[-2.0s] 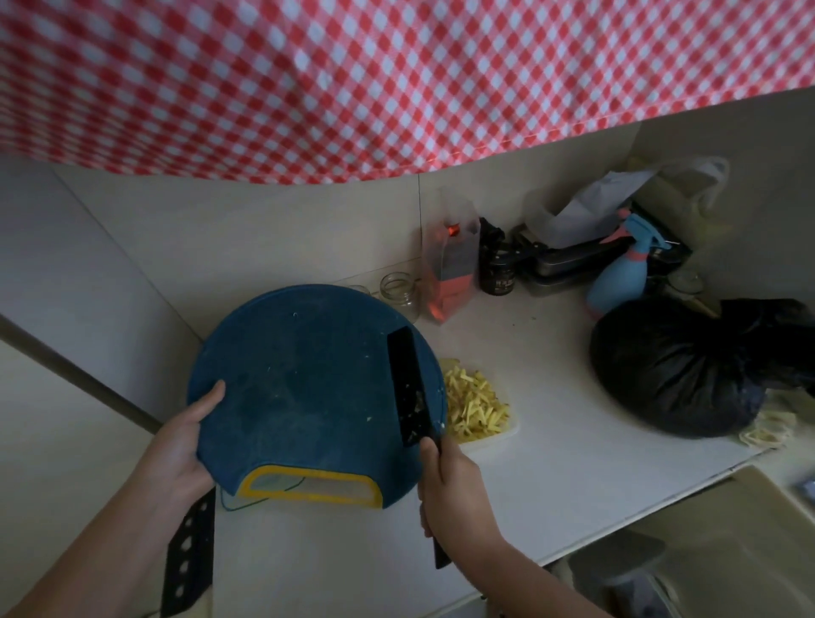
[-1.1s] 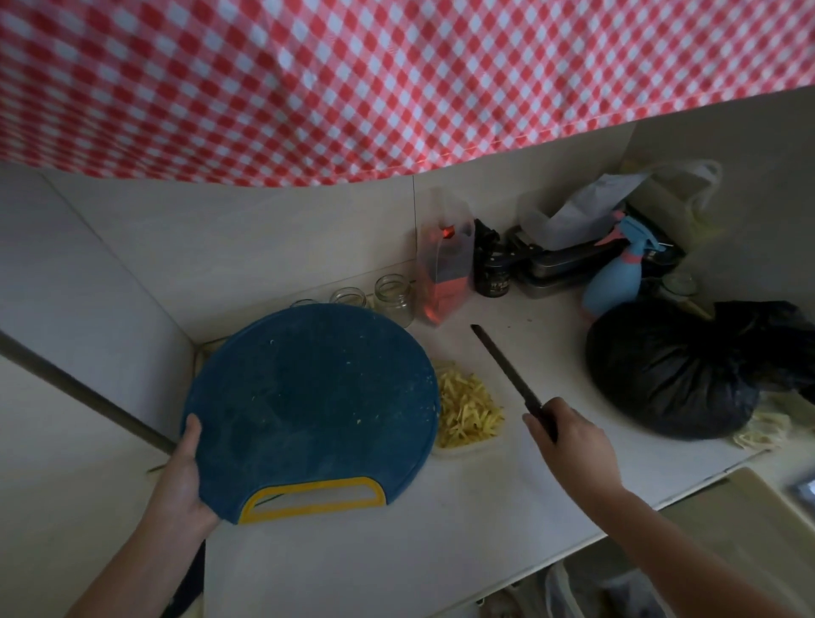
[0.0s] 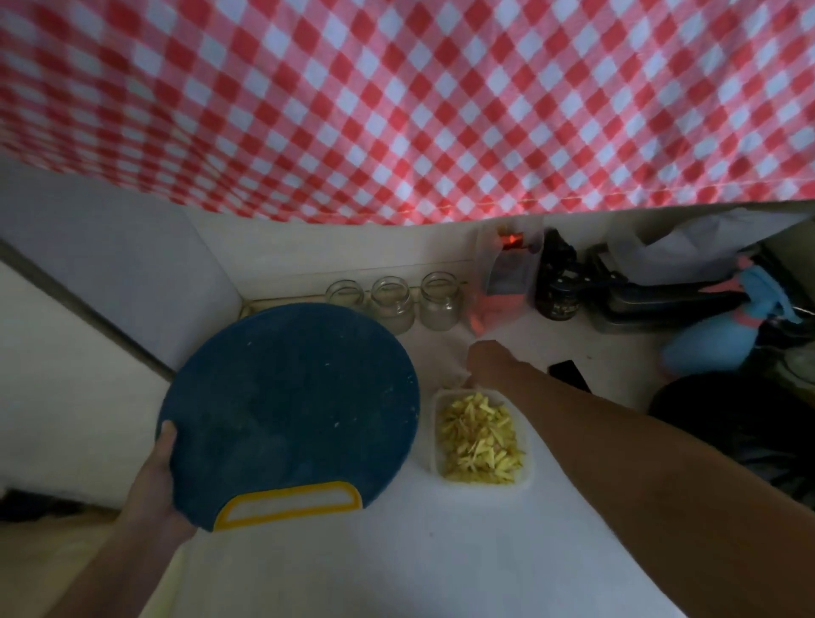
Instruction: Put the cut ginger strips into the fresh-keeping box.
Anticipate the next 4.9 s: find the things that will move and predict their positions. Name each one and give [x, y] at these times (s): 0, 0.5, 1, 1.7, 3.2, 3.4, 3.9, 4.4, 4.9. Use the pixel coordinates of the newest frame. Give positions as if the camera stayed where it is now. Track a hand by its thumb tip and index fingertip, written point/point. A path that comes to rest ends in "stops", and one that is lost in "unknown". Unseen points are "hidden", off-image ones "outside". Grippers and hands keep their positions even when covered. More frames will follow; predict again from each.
round blue cutting board with yellow handle: [288, 412] [280, 416] [280, 422] [279, 430] [341, 437] [334, 439] [320, 434] [347, 466] [377, 469]
clear plastic food box of ginger strips: [480, 440] [480, 440] [480, 440] [480, 440] [545, 431] [535, 458] [534, 465] stops
left hand: [170, 416]/[219, 404] [167, 424]/[217, 415] [166, 432]/[209, 430] [159, 441]/[202, 431] [243, 418]/[282, 418] [245, 418]/[281, 425] [219, 420]/[255, 423] [251, 433]/[288, 442] [300, 490]/[282, 515]
right hand: [471, 380]/[475, 366] [429, 399]/[432, 368] [448, 391]/[443, 381] [454, 383]/[458, 361] [599, 419]/[595, 425] [587, 440]/[586, 442] [481, 384]/[475, 372] [471, 404]/[474, 396] [526, 462]/[538, 457]

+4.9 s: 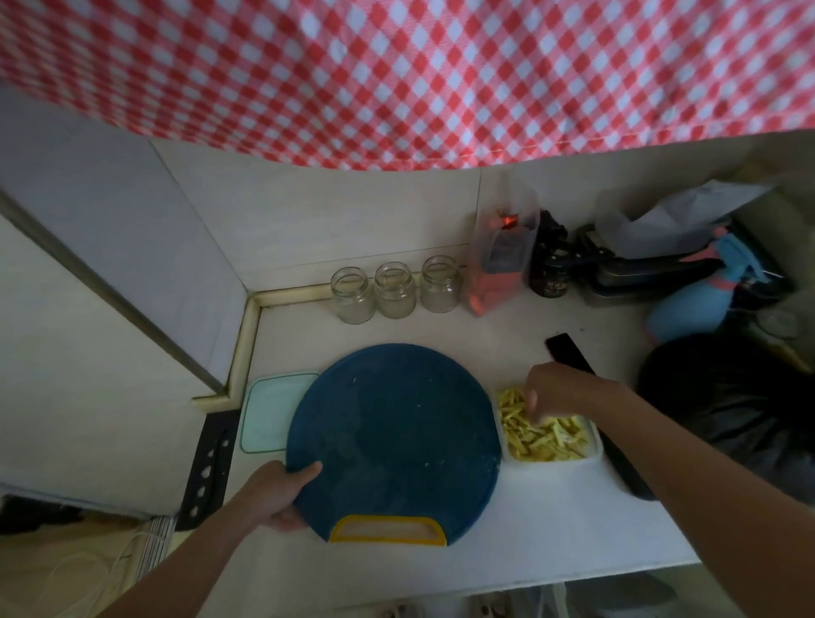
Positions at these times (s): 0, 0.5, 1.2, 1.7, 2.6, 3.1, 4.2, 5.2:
clear plastic food box of ginger strips: [548, 428] [548, 428] [548, 428] [548, 428] [548, 428] [548, 428] [519, 412] [442, 347]
pale green box lid: [274, 412] [274, 412] [264, 403] [315, 335] [565, 409] [551, 415] [520, 401] [441, 339]
left hand: [323, 463]/[306, 488] [260, 414]/[240, 414] [268, 395]/[254, 409] [326, 352]/[314, 351] [504, 393]/[476, 408] [506, 424]/[501, 433] [499, 321]/[485, 355] [402, 322]/[425, 348]
right hand: [533, 423]/[543, 418] [452, 440]/[461, 436] [455, 445]/[461, 424] [420, 397]/[434, 417] [577, 376]/[574, 379] [573, 381]/[568, 370] [533, 310]/[533, 360] [474, 297]/[468, 340]

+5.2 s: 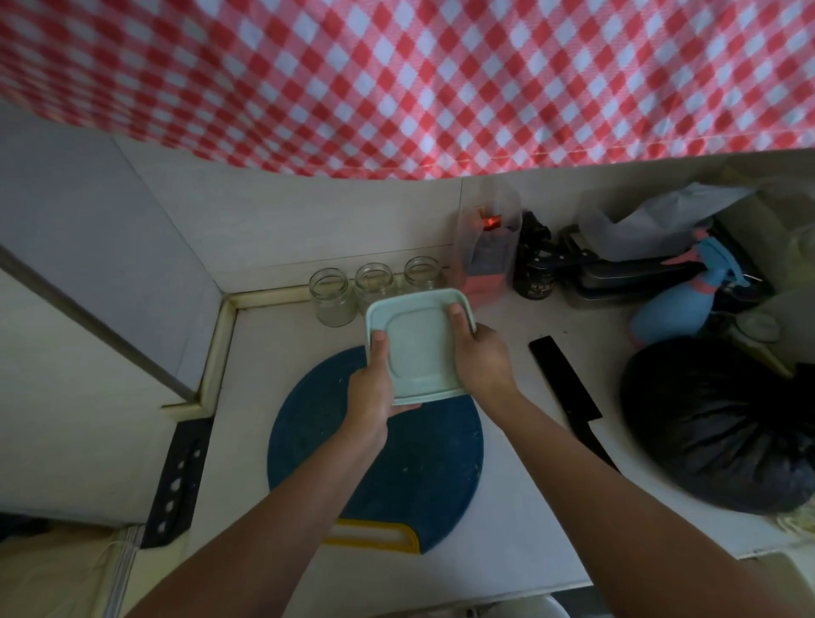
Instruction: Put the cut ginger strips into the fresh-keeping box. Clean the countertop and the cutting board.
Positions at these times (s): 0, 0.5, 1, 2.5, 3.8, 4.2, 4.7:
round blue cutting board with yellow handle: [378, 449] [378, 449] [378, 449] [379, 448] [644, 550] outside outside
clear plastic food box of ginger strips: [422, 354] [363, 355] [298, 354] [255, 331] hidden hidden hidden
pale green box lid: [422, 345] [366, 348] [305, 338] [262, 317] [262, 317] hidden hidden
left hand: [381, 328]/[405, 355] [330, 337]/[350, 353] [291, 354]/[296, 363] [310, 373]/[303, 402] [580, 404]/[601, 437] [649, 480]/[657, 522] [642, 475]/[651, 513]
right hand: [455, 303]/[450, 346] [390, 301]/[403, 335] [402, 342]/[411, 370] [491, 435]/[486, 453] outside outside/[625, 570] outside

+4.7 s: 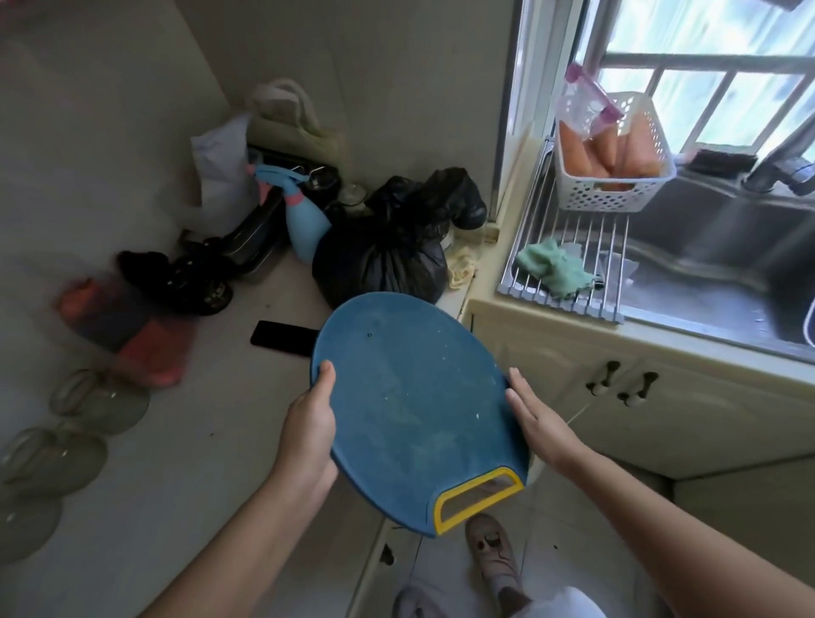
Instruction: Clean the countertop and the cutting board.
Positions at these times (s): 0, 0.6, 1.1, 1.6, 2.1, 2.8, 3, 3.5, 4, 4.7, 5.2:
round blue cutting board with yellow handle: [418, 408] [443, 394] [450, 401] [465, 408] [473, 398] [485, 389] [480, 380] [468, 352] [482, 360] [494, 360] [462, 358]
left hand: [332, 356]/[363, 369] [365, 351]/[393, 361] [379, 353]/[408, 368] [403, 355]/[427, 362] [422, 341]/[445, 351] [428, 331]/[455, 342] [415, 324]/[443, 336] [400, 308]/[428, 317] [423, 314]/[451, 325] [419, 317]/[448, 327] [381, 326]/[403, 337]
right hand: [503, 393]/[506, 367] [520, 397]/[520, 373] [448, 386]/[437, 350] [411, 367]/[400, 328] [470, 349]/[474, 316] [483, 368]/[483, 333] [529, 370]/[536, 361] [537, 387]/[535, 376] [500, 362]/[490, 331] [562, 380]/[558, 373] [589, 390]/[563, 360]

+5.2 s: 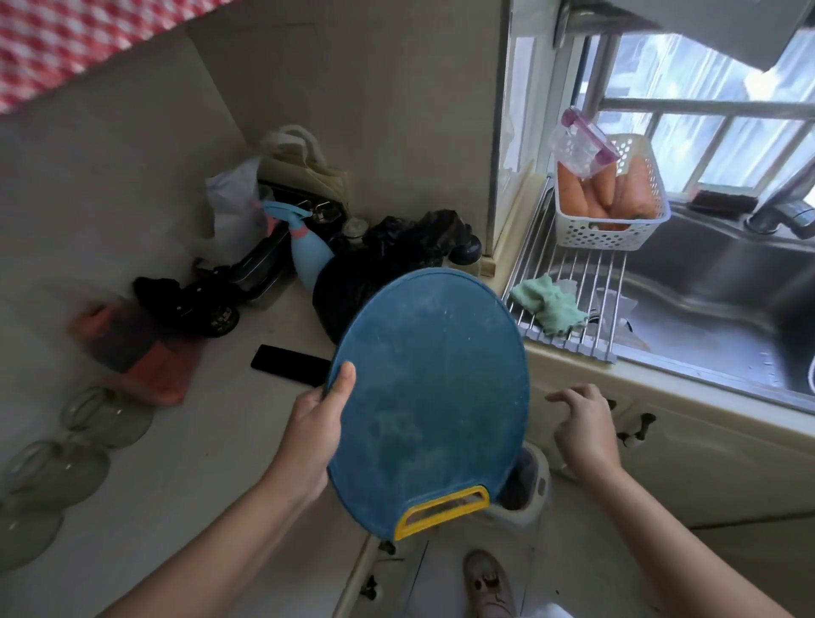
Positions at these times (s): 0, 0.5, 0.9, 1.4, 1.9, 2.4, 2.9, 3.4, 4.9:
round blue cutting board with yellow handle: [428, 399] [259, 480] [173, 564] [164, 596] outside outside outside outside [180, 540]
black kitchen knife: [311, 370] [303, 378] [298, 384] [292, 382] [186, 599] outside outside outside [177, 567]
left hand: [356, 364]/[381, 373] [137, 474]/[180, 465] [28, 600]/[80, 558] outside outside outside outside outside [108, 559]/[59, 554]
right hand: [576, 431]/[551, 398] [419, 371]/[445, 389] [342, 393]/[341, 364] [331, 405]/[331, 390] [259, 562]/[238, 550] [149, 554]/[148, 551] [212, 471]/[196, 443] [291, 596]/[261, 582] [320, 393]/[320, 364]

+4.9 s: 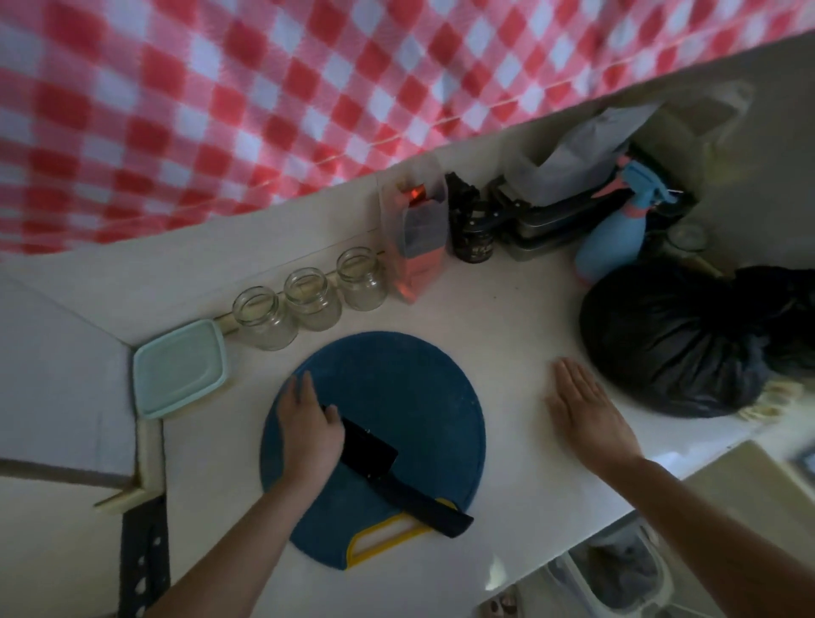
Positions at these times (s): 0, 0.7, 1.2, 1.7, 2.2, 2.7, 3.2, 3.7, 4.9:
left hand: [329, 403]/[300, 372] [522, 299]/[512, 271] [616, 437]/[613, 392] [569, 377]/[554, 336] [629, 442]/[601, 391] [690, 514]/[673, 460] [658, 490]/[633, 461] [680, 528]/[686, 485] [783, 572]/[788, 532]
right hand: [552, 393]/[561, 360] [619, 438]/[618, 404] [664, 466]/[669, 429] [677, 471]/[669, 429] [716, 479]/[703, 459] [707, 506]/[673, 480] [704, 510]/[669, 484] [760, 540]/[716, 507] outside

